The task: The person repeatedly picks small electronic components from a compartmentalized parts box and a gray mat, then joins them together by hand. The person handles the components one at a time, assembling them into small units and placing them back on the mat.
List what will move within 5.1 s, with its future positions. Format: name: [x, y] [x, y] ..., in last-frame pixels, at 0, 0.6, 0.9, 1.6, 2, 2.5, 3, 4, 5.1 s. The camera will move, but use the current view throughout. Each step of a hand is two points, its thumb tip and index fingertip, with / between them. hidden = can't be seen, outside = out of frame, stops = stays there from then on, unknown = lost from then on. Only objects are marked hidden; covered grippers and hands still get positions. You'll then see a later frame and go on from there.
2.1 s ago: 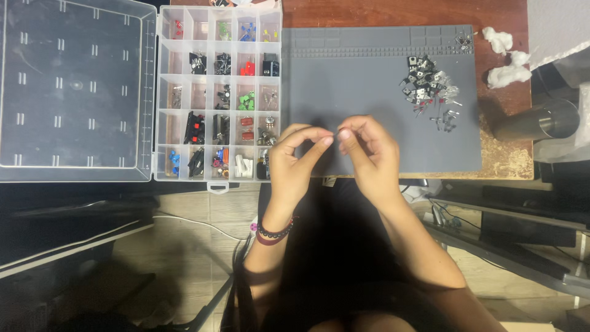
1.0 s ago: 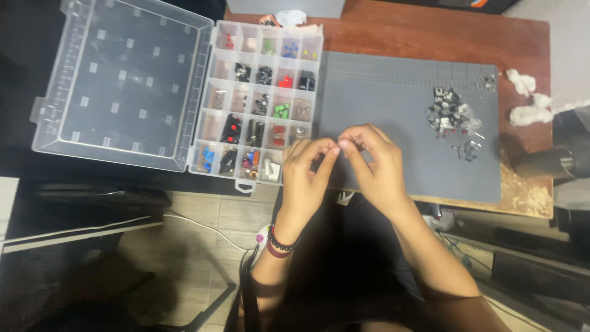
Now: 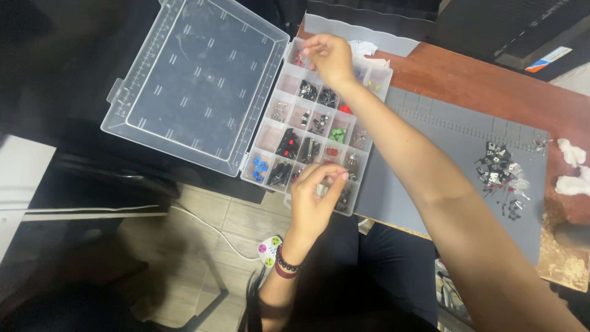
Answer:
small red LED: hidden hidden hidden [507, 191] [515, 190] [457, 191] [445, 186] [424, 173] [431, 197]
left hand: [343, 175]/[345, 175] [384, 188]/[384, 184] [420, 199]/[422, 195] [455, 200]/[458, 197] [456, 198]/[458, 196] [464, 193]/[470, 185] [448, 185]/[451, 182] [424, 177]/[427, 172] [430, 205]/[431, 199]
right hand: [304, 50]/[301, 49] [395, 106]/[402, 95] [447, 205]/[449, 198] [510, 197]/[516, 196] [518, 196]/[520, 196] [459, 193]/[454, 192] [448, 194]/[446, 195] [443, 190]/[442, 190] [437, 196]/[439, 193]

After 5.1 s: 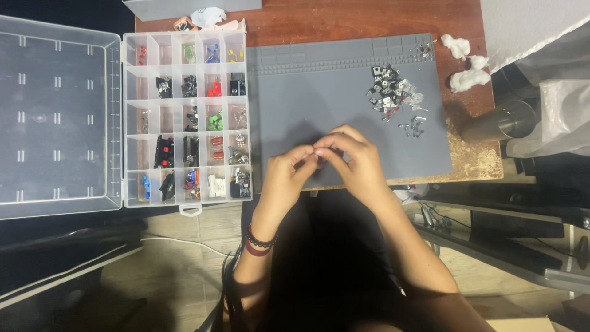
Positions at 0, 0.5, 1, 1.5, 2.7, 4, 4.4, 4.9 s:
small red LED: [315, 151] [321, 152] [322, 151] [322, 148] [323, 145] [312, 140] [293, 144] [232, 153]
left hand: [317, 159]/[319, 152] [324, 162]/[321, 154] [326, 157]/[330, 152] [325, 160]/[325, 153] [314, 155]/[319, 153] [313, 149]/[317, 145] [291, 152]/[296, 148] [231, 155]/[233, 152]
right hand: [316, 149]/[316, 146] [324, 153]/[320, 149] [326, 148]/[322, 145] [325, 149]/[323, 143] [325, 144]/[325, 139] [314, 138]/[311, 135] [291, 139]/[290, 140] [230, 150]/[232, 149]

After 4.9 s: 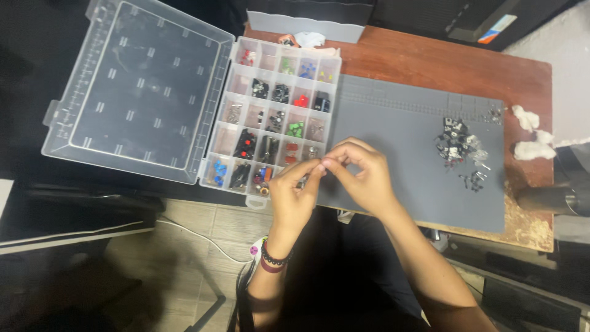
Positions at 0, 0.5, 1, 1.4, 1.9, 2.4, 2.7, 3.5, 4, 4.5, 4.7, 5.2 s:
small red LED: [322, 162] [313, 147] [255, 48] [250, 46] hidden hidden hidden hidden hidden hidden hidden hidden
small red LED: hidden hidden hidden hidden hidden hidden hidden [464, 159] [393, 153] [379, 147] [387, 161] [392, 160]
left hand: [321, 164]/[326, 162] [307, 164]/[311, 164] [291, 169]/[295, 166] [297, 168]/[301, 166] [347, 168]/[349, 167] [401, 172]/[404, 169] [402, 173]/[405, 167] [395, 167]/[397, 162] [398, 159]/[400, 151] [381, 153]/[387, 146] [387, 166]/[391, 163] [392, 168]/[395, 168]
right hand: [322, 160]/[324, 159] [318, 143]/[314, 148] [257, 47]/[251, 46] [249, 44]/[247, 36] [397, 167]/[396, 161] [470, 182]/[478, 174] [468, 165]/[472, 163] [469, 150]/[467, 155] [395, 162]/[392, 162] [389, 162]/[389, 162] [392, 163]/[398, 151] [391, 159]/[391, 157]

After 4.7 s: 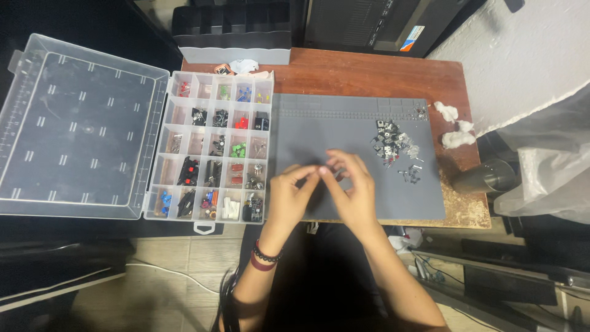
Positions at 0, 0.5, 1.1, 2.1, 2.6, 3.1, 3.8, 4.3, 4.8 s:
small red LED: [319, 168] [325, 166] [333, 161] [359, 152] [333, 165] [325, 164] [322, 159] [330, 165] [333, 168]
left hand: [321, 172]/[323, 169] [326, 173]/[329, 173] [331, 171]/[331, 165] [332, 171]/[334, 169] [333, 169]/[333, 161] [325, 164]/[326, 161] [322, 164]/[324, 155] [333, 170]/[334, 165] [331, 175]/[335, 172]
right hand: [323, 168]/[326, 157] [326, 166]/[326, 164] [328, 162]/[336, 165] [357, 155]/[352, 153] [331, 168]/[331, 165] [328, 172]/[325, 172] [340, 164]/[341, 157] [331, 166]/[331, 161] [335, 163]/[332, 166]

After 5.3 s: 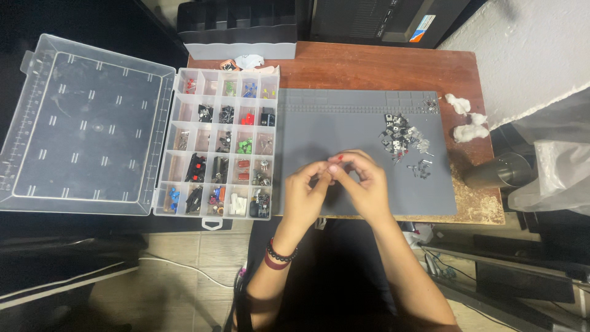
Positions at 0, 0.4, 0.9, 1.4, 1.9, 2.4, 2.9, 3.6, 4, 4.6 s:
small red LED: [340, 158] [343, 158] [337, 166] [319, 154] [324, 163] [310, 166] [285, 163] [255, 156] [191, 80] [187, 80]
left hand: [332, 170]/[337, 169] [331, 163]/[331, 153] [339, 169]/[342, 160] [320, 159]/[324, 154] [323, 170]/[327, 160] [310, 170]/[309, 164] [284, 169]/[287, 165] [257, 165]/[260, 166] [229, 167]/[232, 169] [228, 176]/[232, 178]
right hand: [329, 166]/[331, 161] [338, 163]/[338, 160] [329, 171]/[331, 168] [343, 161]/[342, 159] [324, 167]/[325, 156] [309, 168]/[309, 161] [286, 162]/[285, 160] [257, 154]/[255, 156] [196, 84]/[191, 83] [188, 82]/[182, 78]

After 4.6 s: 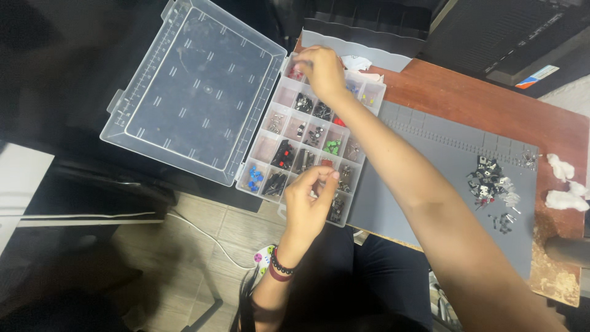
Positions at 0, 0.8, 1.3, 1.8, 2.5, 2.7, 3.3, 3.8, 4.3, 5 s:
small red LED: hidden hidden [497, 200] [497, 200] [456, 186] [421, 188] [415, 187] [410, 189] [414, 194] [417, 185]
left hand: [335, 175]/[336, 177] [419, 193]/[417, 192] [447, 206]/[447, 208] [444, 202]/[444, 205] [429, 192]/[432, 185] [426, 193]/[427, 176] [420, 187]/[423, 184] [424, 199]/[419, 186] [425, 201]/[422, 192] [425, 199]/[429, 180]
right hand: [296, 66]/[292, 61] [511, 215]/[518, 210] [494, 219]/[506, 212] [486, 210]/[499, 201] [452, 190]/[476, 175] [421, 194]/[449, 172] [404, 193]/[407, 185] [411, 195]/[412, 192] [417, 198]/[417, 198] [442, 199]/[441, 197]

